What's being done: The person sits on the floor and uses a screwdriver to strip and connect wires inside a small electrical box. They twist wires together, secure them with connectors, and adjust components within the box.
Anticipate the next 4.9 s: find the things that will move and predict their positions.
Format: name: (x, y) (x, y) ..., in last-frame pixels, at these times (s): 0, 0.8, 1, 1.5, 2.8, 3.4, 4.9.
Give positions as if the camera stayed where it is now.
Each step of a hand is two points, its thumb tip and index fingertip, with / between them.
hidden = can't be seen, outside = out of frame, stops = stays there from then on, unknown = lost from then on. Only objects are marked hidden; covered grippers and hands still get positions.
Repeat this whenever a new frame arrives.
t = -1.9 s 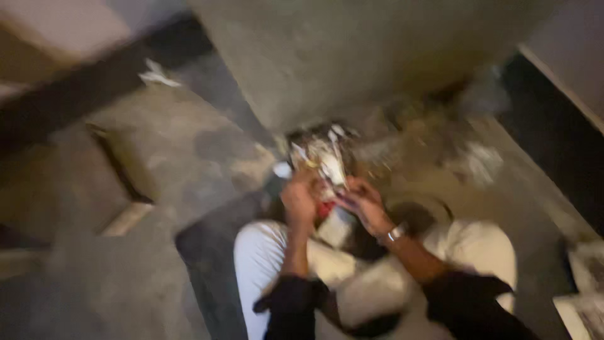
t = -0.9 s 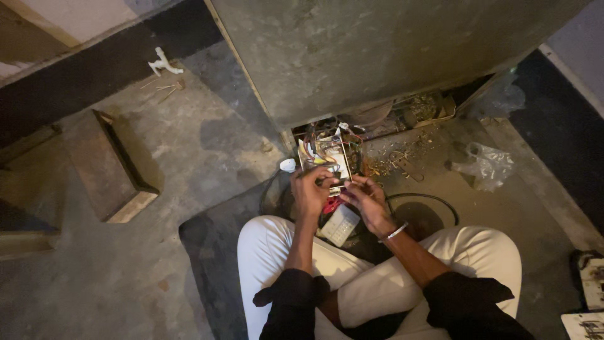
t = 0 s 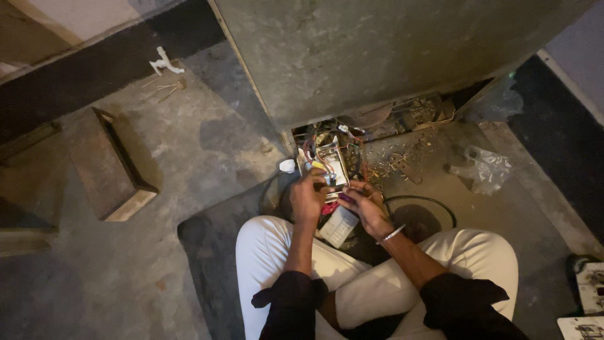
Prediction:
left hand: (330, 188)/(323, 172) (337, 184)/(328, 177) (335, 187)/(330, 171) (334, 187)/(327, 171) (334, 189)/(324, 153) (336, 187)/(325, 152) (338, 181)/(326, 180)
right hand: (349, 191)/(349, 184) (354, 187)/(353, 174) (354, 187)/(351, 176) (351, 187)/(349, 174) (346, 195)/(352, 171) stops

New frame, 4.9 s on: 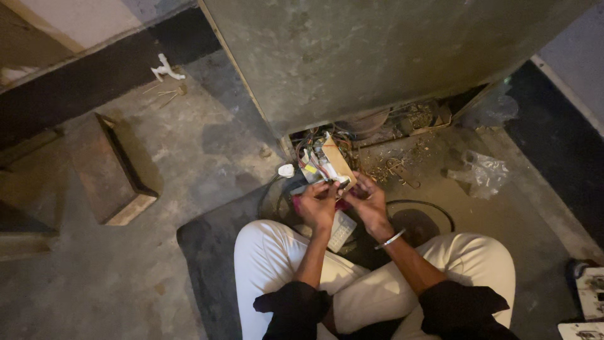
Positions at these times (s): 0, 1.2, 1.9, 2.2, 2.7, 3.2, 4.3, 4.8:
left hand: (337, 184)/(325, 183) (335, 182)/(331, 183) (331, 182)/(326, 181) (334, 178)/(330, 179) (332, 182)/(327, 182) (330, 181)/(327, 179) (326, 178)/(323, 174) (333, 185)/(327, 178)
right hand: (344, 194)/(351, 174) (343, 193)/(350, 173) (339, 193)/(340, 178) (340, 193)/(342, 176) (337, 193)/(340, 178) (335, 191)/(338, 181) (339, 195)/(347, 179) (341, 190)/(346, 176)

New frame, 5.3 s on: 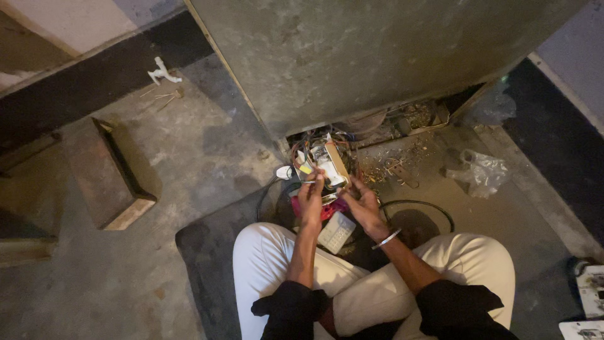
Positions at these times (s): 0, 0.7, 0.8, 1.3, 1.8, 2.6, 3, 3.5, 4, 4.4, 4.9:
wire bundle with yellow connector: (306, 168) (310, 169) (311, 169) (312, 170) (312, 170) (308, 170) (309, 171) (320, 172) (325, 172) (324, 172) (319, 170)
left hand: (320, 177)/(322, 173) (329, 181)/(330, 177) (329, 180)/(326, 176) (329, 178)/(331, 174) (327, 179)/(330, 176) (322, 176)/(328, 172) (326, 176)/(334, 174) (328, 188)/(335, 176) (331, 187)/(337, 174) (326, 189)/(333, 169) (332, 191)/(329, 177)

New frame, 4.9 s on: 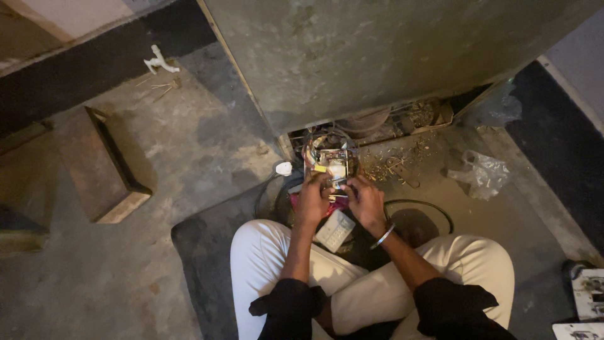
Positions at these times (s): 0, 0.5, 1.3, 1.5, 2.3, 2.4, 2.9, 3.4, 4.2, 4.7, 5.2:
right hand: (342, 186)/(347, 182) (344, 185)/(346, 183) (344, 188)/(341, 173) (346, 187)/(344, 176) (349, 191)/(336, 178) (348, 191)/(338, 177) (344, 189)/(341, 180) (342, 189)/(339, 181) (335, 188)/(338, 181) (337, 187)/(338, 179) (343, 183)/(339, 172)

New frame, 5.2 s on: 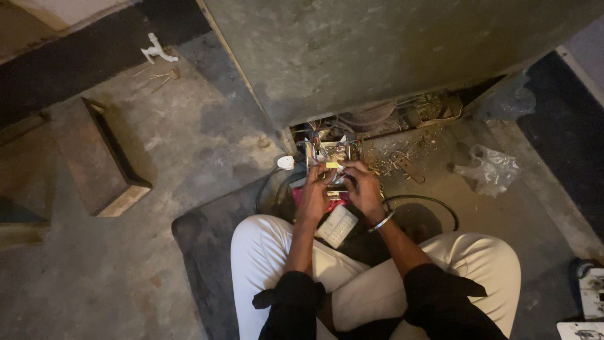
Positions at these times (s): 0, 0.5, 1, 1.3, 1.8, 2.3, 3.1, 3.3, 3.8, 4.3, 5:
wire bundle with yellow connector: (331, 164) (334, 166) (333, 166) (336, 166) (326, 167) (321, 166) (317, 176) (320, 181) (322, 179) (320, 177) (317, 175)
left hand: (328, 195)/(337, 169) (328, 190)/(338, 172) (324, 190)/(339, 171) (325, 191)/(340, 171) (324, 185)/(332, 167) (322, 176)/(306, 164) (308, 176)/(314, 173) (312, 176)/(315, 175) (314, 179)/(310, 166) (314, 176)/(319, 167) (318, 177)/(303, 163)
right hand: (346, 179)/(342, 168) (337, 184)/(340, 173) (345, 181)/(342, 173) (345, 180)/(342, 174) (338, 183)/(337, 171) (352, 199)/(351, 187) (361, 198)/(359, 188) (355, 200)/(351, 184) (351, 219)/(337, 194) (355, 209)/(350, 189) (355, 216)/(352, 182)

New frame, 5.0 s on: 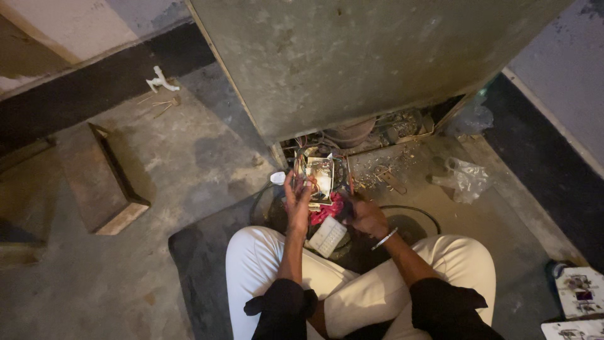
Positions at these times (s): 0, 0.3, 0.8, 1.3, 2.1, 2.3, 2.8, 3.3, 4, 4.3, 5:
wire bundle with yellow connector: (308, 184) (311, 185) (305, 192) (308, 191) (311, 188) (311, 189) (311, 190) (310, 189) (314, 180) (330, 177) (333, 173)
left hand: (308, 186)/(294, 174) (306, 181)/(310, 177) (294, 181)/(302, 179) (298, 182)/(306, 180) (301, 184)/(309, 184) (301, 185)/(307, 181) (302, 185)/(311, 184) (300, 184)/(306, 181) (317, 187)/(312, 172) (328, 193)/(318, 175) (317, 192)/(302, 179)
right hand: (344, 222)/(340, 191) (343, 225)/(340, 191) (340, 206)/(342, 192) (331, 207)/(330, 178) (321, 182)/(316, 170) (318, 178)/(317, 172) (323, 173)/(321, 176) (321, 185)/(321, 163) (323, 181)/(324, 161) (324, 179)/(330, 163) (327, 177)/(330, 172)

